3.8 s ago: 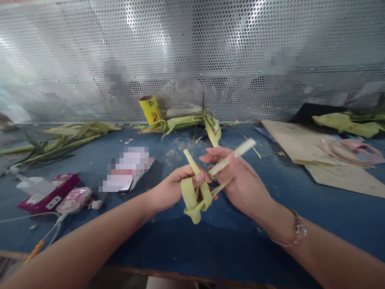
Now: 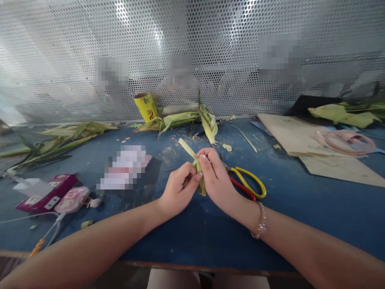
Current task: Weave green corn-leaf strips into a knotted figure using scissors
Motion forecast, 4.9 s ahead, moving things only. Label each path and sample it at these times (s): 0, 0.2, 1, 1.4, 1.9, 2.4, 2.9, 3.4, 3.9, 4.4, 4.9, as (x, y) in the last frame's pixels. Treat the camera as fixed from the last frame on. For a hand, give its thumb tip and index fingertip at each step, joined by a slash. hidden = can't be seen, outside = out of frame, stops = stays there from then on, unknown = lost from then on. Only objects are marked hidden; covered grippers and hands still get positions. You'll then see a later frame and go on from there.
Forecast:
woven green corn-leaf strips: (199, 169) (202, 170) (192, 161) (186, 157) (190, 159) (191, 160) (200, 162) (210, 158) (210, 158) (201, 166) (195, 170)
left hand: (199, 173)/(193, 183) (205, 182)/(196, 190) (193, 168)/(185, 176) (186, 164)/(177, 172) (189, 166)/(181, 174) (190, 172)/(184, 181) (196, 172)/(188, 180) (196, 174)/(182, 181) (200, 186)/(195, 163) (190, 157)/(204, 161) (179, 150)/(190, 165)

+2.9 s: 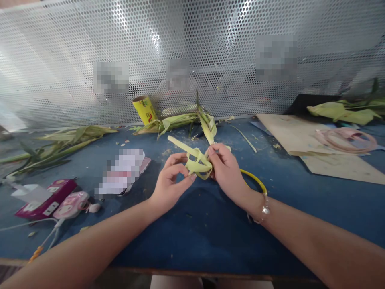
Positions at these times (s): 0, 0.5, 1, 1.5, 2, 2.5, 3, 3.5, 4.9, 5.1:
woven green corn-leaf strips: (199, 164) (209, 160) (209, 160) (200, 169) (194, 173) (196, 170) (196, 166) (199, 161) (202, 180) (201, 178)
left hand: (195, 175)/(187, 183) (195, 177)/(181, 184) (200, 188)/(194, 165) (188, 159)/(203, 162) (177, 153)/(189, 167) (176, 153)/(183, 169) (170, 151)/(176, 167) (170, 152)/(177, 163) (176, 165)/(183, 180) (174, 159)/(181, 175)
right hand: (208, 150)/(207, 158) (222, 140)/(220, 147) (223, 140)/(220, 147) (211, 151)/(208, 154) (205, 156)/(202, 160) (214, 148)/(210, 153) (221, 143)/(217, 149) (227, 138)/(224, 143) (197, 161)/(198, 168) (198, 158)/(198, 169)

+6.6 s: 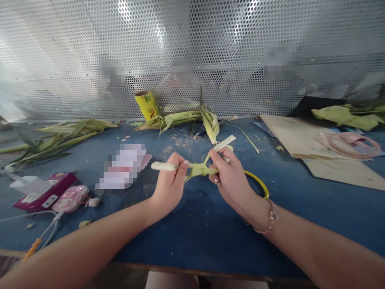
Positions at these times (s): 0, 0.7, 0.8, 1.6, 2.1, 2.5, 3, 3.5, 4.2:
woven green corn-leaf strips: (200, 169) (196, 166) (196, 166) (184, 165) (193, 167) stops
left hand: (185, 161)/(183, 172) (178, 150)/(174, 162) (177, 150)/(174, 161) (165, 148)/(168, 161) (176, 156)/(178, 164) (179, 155)/(180, 164) (187, 157)/(186, 166) (185, 155)/(184, 163) (187, 160)/(184, 170)
right hand: (210, 150)/(213, 157) (211, 150)/(212, 157) (211, 150)/(213, 157) (219, 149)/(193, 160) (197, 168)/(191, 162) (202, 168)/(188, 161) (194, 179)/(189, 164) (198, 176)/(188, 159) (200, 176)/(192, 151)

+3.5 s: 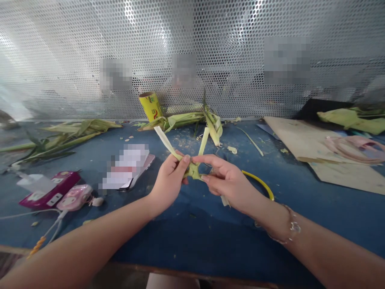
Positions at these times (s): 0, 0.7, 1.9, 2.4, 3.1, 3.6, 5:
woven green corn-leaf strips: (194, 170) (196, 171) (194, 165) (202, 166) stops
left hand: (189, 156)/(188, 164) (191, 161)/(188, 171) (185, 153)/(181, 162) (193, 164)/(188, 171) (201, 168)/(193, 174) (201, 167)/(198, 170) (198, 165)/(196, 166)
right hand: (202, 178)/(192, 160) (204, 177)/(196, 152) (209, 174)/(199, 151) (217, 165)/(211, 147) (219, 163)/(214, 142) (217, 165)/(213, 143) (215, 169)/(209, 144)

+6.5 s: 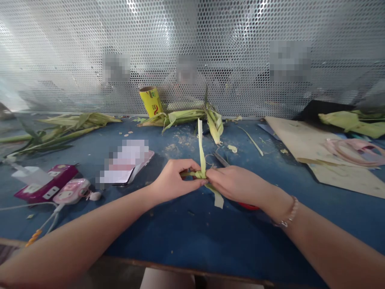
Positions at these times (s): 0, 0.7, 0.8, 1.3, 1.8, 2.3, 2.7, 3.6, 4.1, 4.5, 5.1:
woven green corn-leaf strips: (202, 174) (195, 161) (198, 162) (199, 167) (200, 167) (200, 165) (203, 166) (204, 169) (199, 160) (194, 171) (209, 157)
left hand: (205, 181)/(201, 178) (199, 163)/(196, 160) (199, 164)/(197, 162) (209, 176)/(206, 174) (207, 175)/(207, 174) (206, 173)/(208, 166) (203, 170)/(212, 173) (210, 178)/(209, 170) (197, 163)/(199, 161) (187, 164)/(194, 174) (194, 168)/(197, 149)
right hand: (208, 183)/(213, 185) (207, 172)/(204, 161) (206, 171)/(203, 166) (208, 174)/(208, 182) (205, 173)/(206, 179) (211, 170)/(204, 177) (213, 171)/(211, 180) (211, 174)/(212, 181) (215, 165)/(208, 161) (208, 176)/(197, 165) (212, 163)/(213, 166)

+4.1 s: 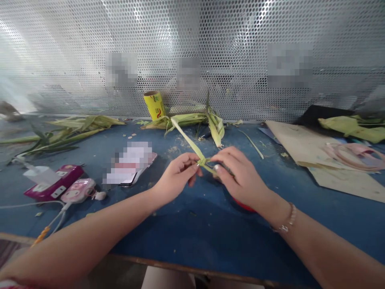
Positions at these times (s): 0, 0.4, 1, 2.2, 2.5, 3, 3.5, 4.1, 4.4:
woven green corn-leaf strips: (202, 162) (197, 172) (211, 159) (205, 167) (205, 166) (208, 169) (206, 166) (206, 167) (206, 169)
left hand: (200, 164)/(202, 163) (190, 165)/(196, 176) (197, 170)/(200, 152) (200, 169)/(205, 165) (200, 169)/(207, 164) (200, 168)/(211, 165) (205, 170)/(202, 177) (209, 172)/(206, 175) (211, 175)/(206, 177)
right hand: (217, 166)/(210, 163) (210, 178)/(200, 167) (214, 165)/(215, 168) (211, 173)/(207, 176) (218, 169)/(213, 171) (212, 173)/(210, 176) (216, 170)/(213, 179) (214, 173)/(214, 182) (213, 175)/(214, 182)

